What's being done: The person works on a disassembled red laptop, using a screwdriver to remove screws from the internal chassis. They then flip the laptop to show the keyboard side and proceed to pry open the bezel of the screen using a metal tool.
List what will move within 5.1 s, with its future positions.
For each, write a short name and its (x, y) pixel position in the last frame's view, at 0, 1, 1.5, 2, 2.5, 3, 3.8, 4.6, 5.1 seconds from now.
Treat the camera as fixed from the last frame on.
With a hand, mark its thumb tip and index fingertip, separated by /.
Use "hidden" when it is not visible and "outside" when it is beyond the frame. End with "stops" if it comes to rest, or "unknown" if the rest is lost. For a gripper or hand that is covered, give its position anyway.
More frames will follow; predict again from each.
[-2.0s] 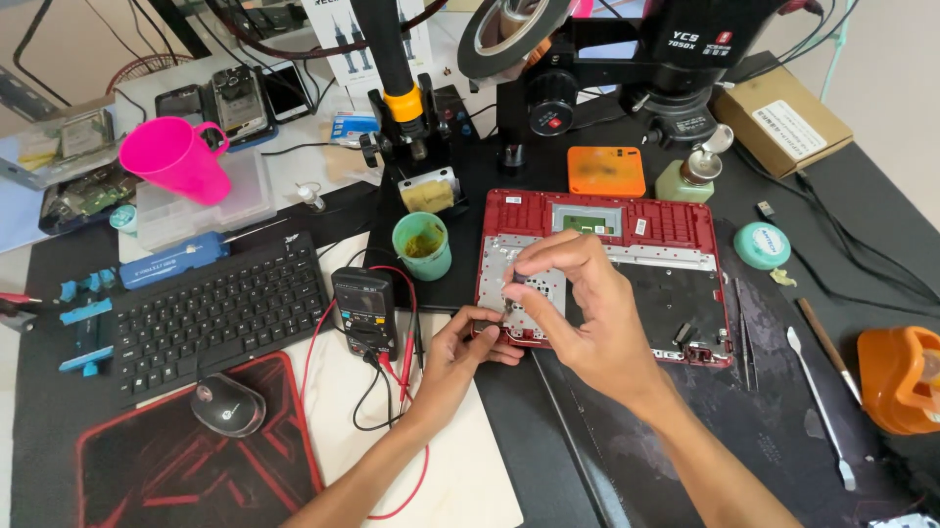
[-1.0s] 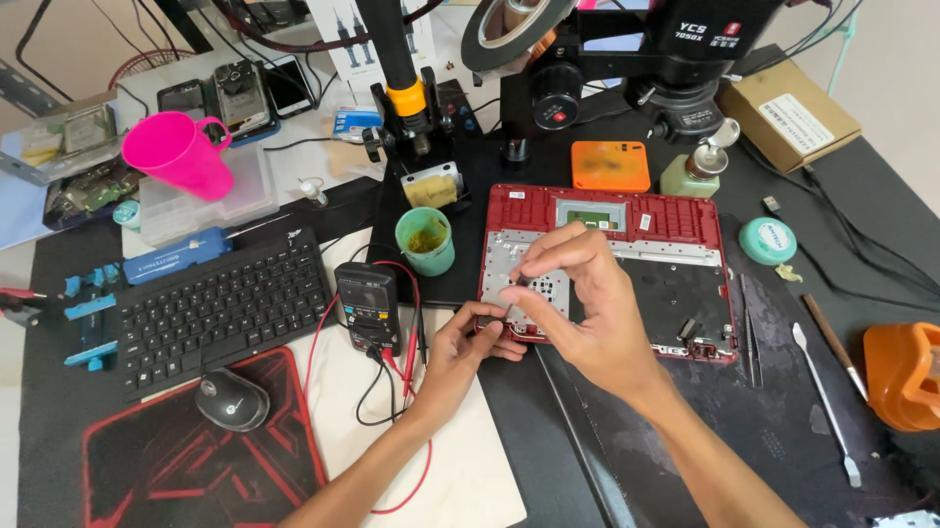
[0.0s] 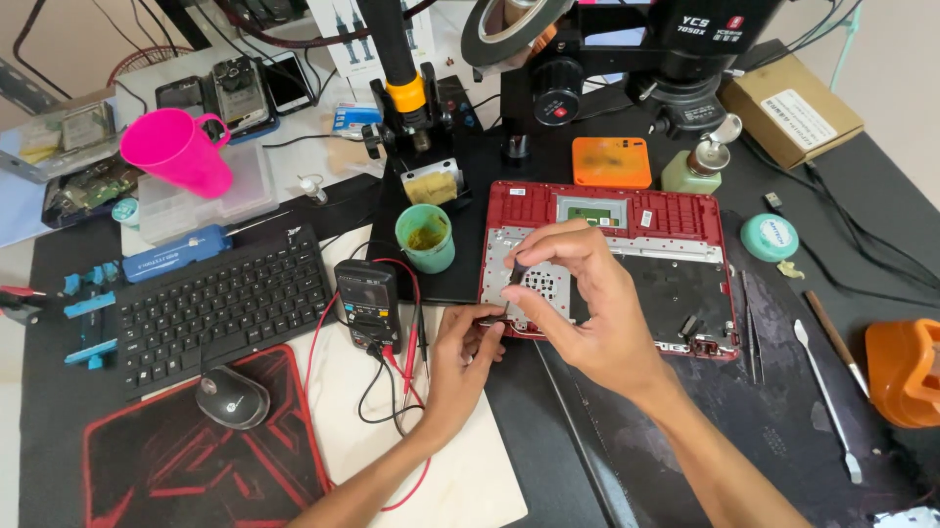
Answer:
black precision screwdriver with blue cap: (514, 279) (523, 271) (553, 246) (538, 259) (529, 270) (528, 268) (545, 259) (510, 273) (512, 275)
left hand: (501, 328)/(502, 310) (491, 326)/(487, 316) (484, 322)/(480, 312) (469, 305)/(462, 294) (486, 311)/(480, 295) (497, 318)/(485, 306) (511, 337)/(482, 307) (511, 334)/(479, 299) (488, 321)/(482, 312)
right hand: (517, 292)/(532, 256) (541, 269)/(563, 228) (574, 235)/(614, 188) (558, 243)/(593, 191) (543, 250)/(581, 194) (538, 253)/(572, 199) (564, 236)/(607, 186) (528, 269)/(551, 227) (528, 272)/(550, 231)

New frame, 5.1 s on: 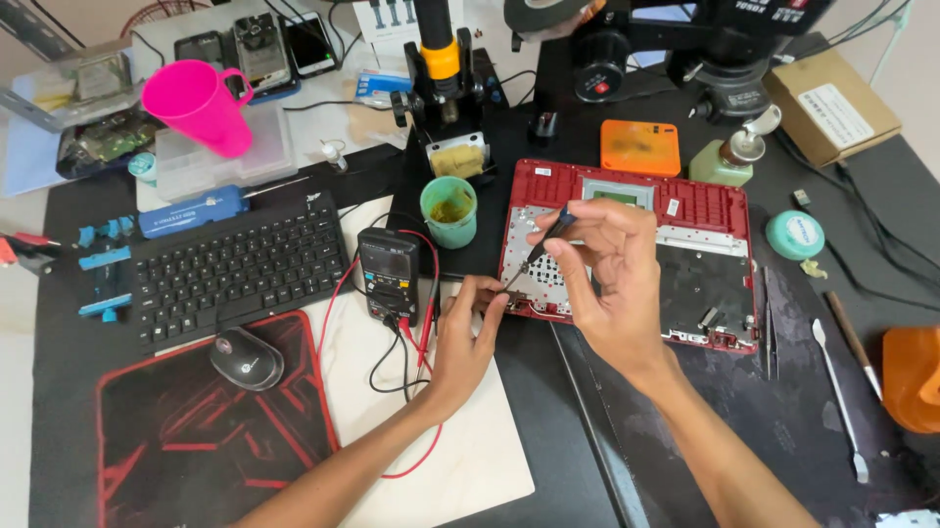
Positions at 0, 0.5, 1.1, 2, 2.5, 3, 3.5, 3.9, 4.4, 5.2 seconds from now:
black precision screwdriver with blue cap: (536, 251) (537, 252) (777, 270) (852, 301) (831, 289) (828, 292) (842, 285) (839, 289) (845, 295) (839, 283)
left hand: (503, 298)/(497, 290) (507, 300)/(500, 293) (552, 322)/(547, 299) (723, 362)/(732, 318) (724, 354)/(732, 317) (725, 352)/(734, 315) (740, 334)/(739, 318) stops
right hand: (551, 249)/(579, 208) (554, 250)/(579, 209) (800, 265)/(875, 235) (875, 297)/outside (841, 271)/(938, 258) (846, 278)/(919, 258) (880, 273)/(937, 250) (874, 283)/(930, 249) (880, 289)/outside (869, 274)/(937, 250)

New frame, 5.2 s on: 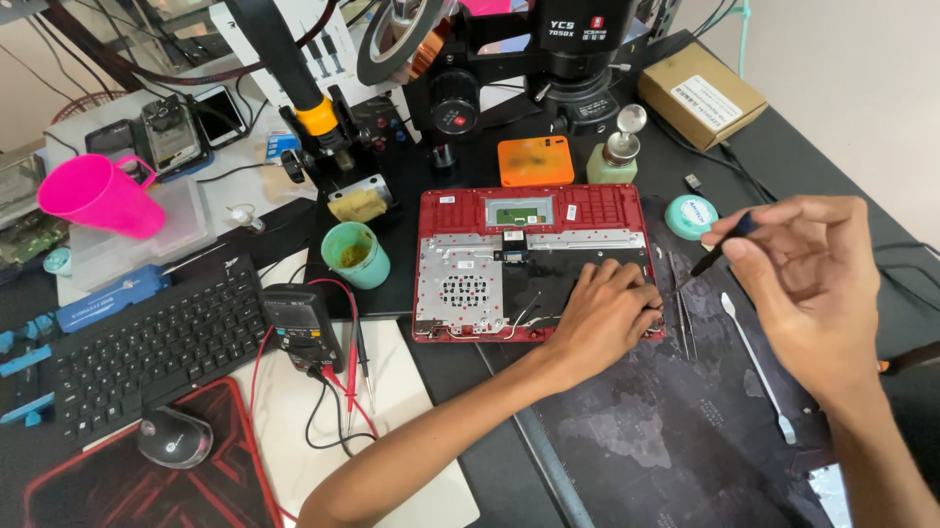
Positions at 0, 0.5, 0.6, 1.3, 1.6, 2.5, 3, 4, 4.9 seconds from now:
black precision screwdriver with blue cap: (707, 261) (707, 266) (708, 261) (709, 263) (704, 261) (750, 232) (742, 236) (721, 252) (723, 263)
left hand: (657, 317)/(653, 306) (657, 316)/(651, 306) (656, 317)/(651, 306) (656, 316)/(650, 306) (656, 316)/(651, 304) (658, 257)/(639, 253) (661, 267)/(653, 259) (676, 275)/(678, 261) (642, 265)/(651, 270)
right hand: (728, 249)/(772, 219) (730, 255)/(771, 218) (738, 245)/(774, 214) (737, 247)/(772, 216) (728, 249)/(775, 209) (785, 231)/(851, 189) (777, 229)/(850, 192) (755, 234)/(823, 203) (745, 253)/(814, 223)

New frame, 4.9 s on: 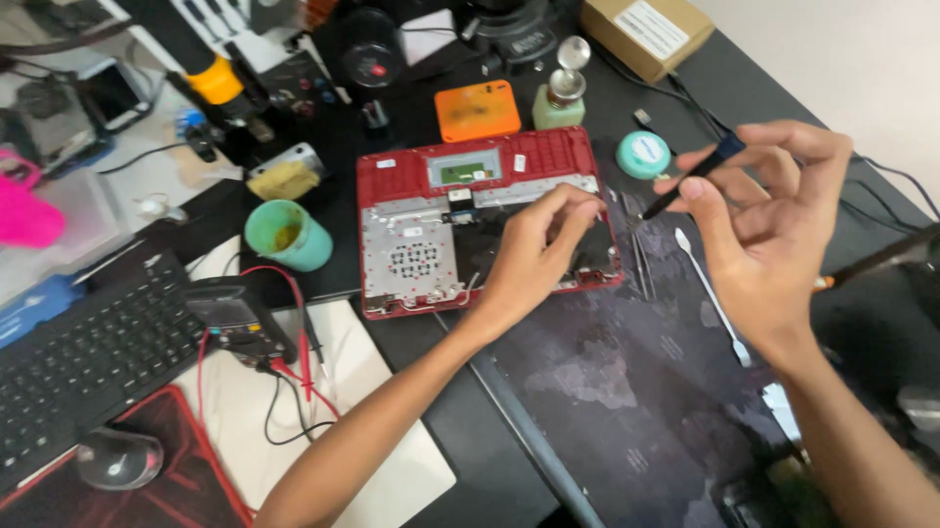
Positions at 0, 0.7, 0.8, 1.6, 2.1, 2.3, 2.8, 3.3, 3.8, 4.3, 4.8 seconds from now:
black precision screwdriver with blue cap: (670, 197) (667, 204) (661, 206) (650, 206) (638, 214) (640, 208) (641, 199) (639, 211) stops
left hand: (591, 207)/(601, 212) (581, 253)/(594, 246) (580, 254)/(594, 247) (594, 294)/(598, 251) (583, 291)/(596, 252) stops
right hand: (692, 184)/(760, 143) (689, 192)/(748, 151) (682, 195)/(741, 156) (651, 194)/(721, 161) (638, 200)/(697, 160) (662, 186)/(701, 163) (662, 187)/(692, 156) (650, 193)/(691, 155) (655, 192)/(693, 162) (652, 195)/(689, 156) (656, 199)/(694, 165)

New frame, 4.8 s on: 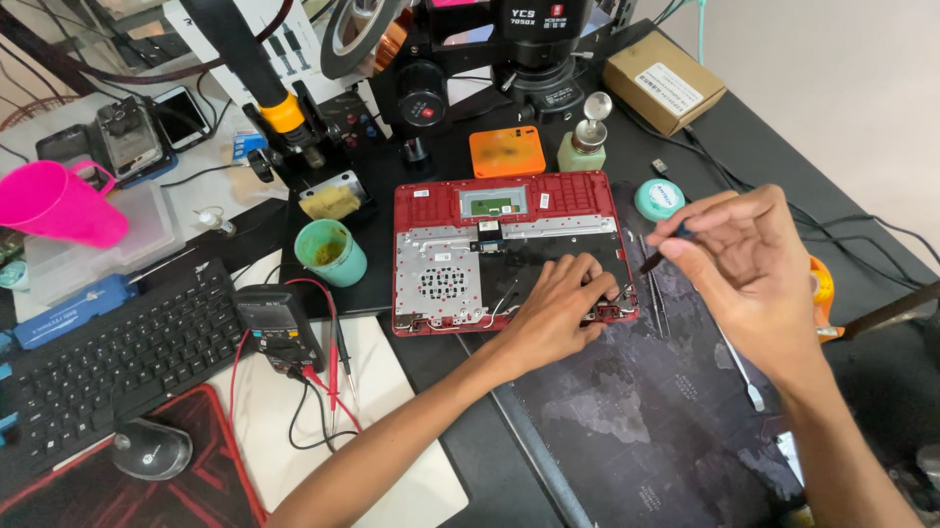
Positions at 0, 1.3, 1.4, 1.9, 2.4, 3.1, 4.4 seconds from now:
black precision screwdriver with blue cap: (654, 261) (658, 256) (652, 260) (652, 255) (696, 224) (678, 231) (697, 252)
left hand: (597, 333)/(610, 296) (598, 334)/(609, 297) (597, 334)/(610, 297) (623, 326)/(607, 300) (596, 279)/(588, 271) (630, 280)/(607, 261) (642, 296)/(633, 271)
right hand: (672, 252)/(708, 225) (678, 248)/(713, 224) (674, 250)/(709, 216) (673, 247)/(702, 210) (743, 213)/(803, 188) (719, 208)/(776, 181) (774, 230)/(821, 206)

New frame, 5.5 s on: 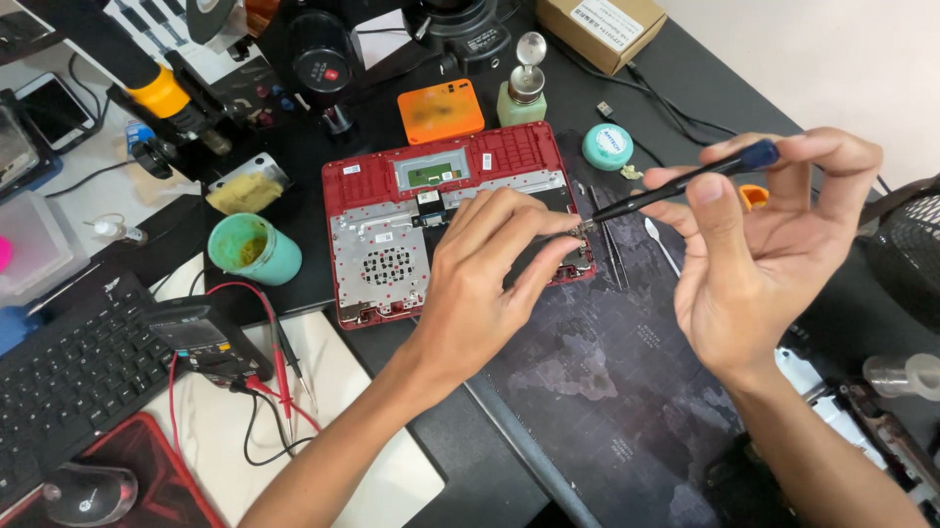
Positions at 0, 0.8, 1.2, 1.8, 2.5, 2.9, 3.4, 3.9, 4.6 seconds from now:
black precision screwdriver with blue cap: (643, 199) (621, 208) (644, 203) (643, 208) (645, 200) (660, 184) (552, 203) (314, 258) (247, 265)
left hand: (575, 250)/(569, 221) (560, 246)/(554, 233) (548, 235)/(538, 209) (520, 232)/(531, 222) (556, 237)/(548, 216) (576, 251)/(563, 221) (500, 268)/(481, 246) (294, 333)/(290, 304) (325, 313)/(313, 297)
right hand: (703, 174)/(781, 157) (669, 196)/(748, 188) (696, 194)/(783, 187) (701, 192)/(790, 186) (711, 187)/(795, 159) (722, 179)/(775, 148) (586, 187)/(656, 134) (319, 231)/(320, 173) (261, 253)/(250, 208)

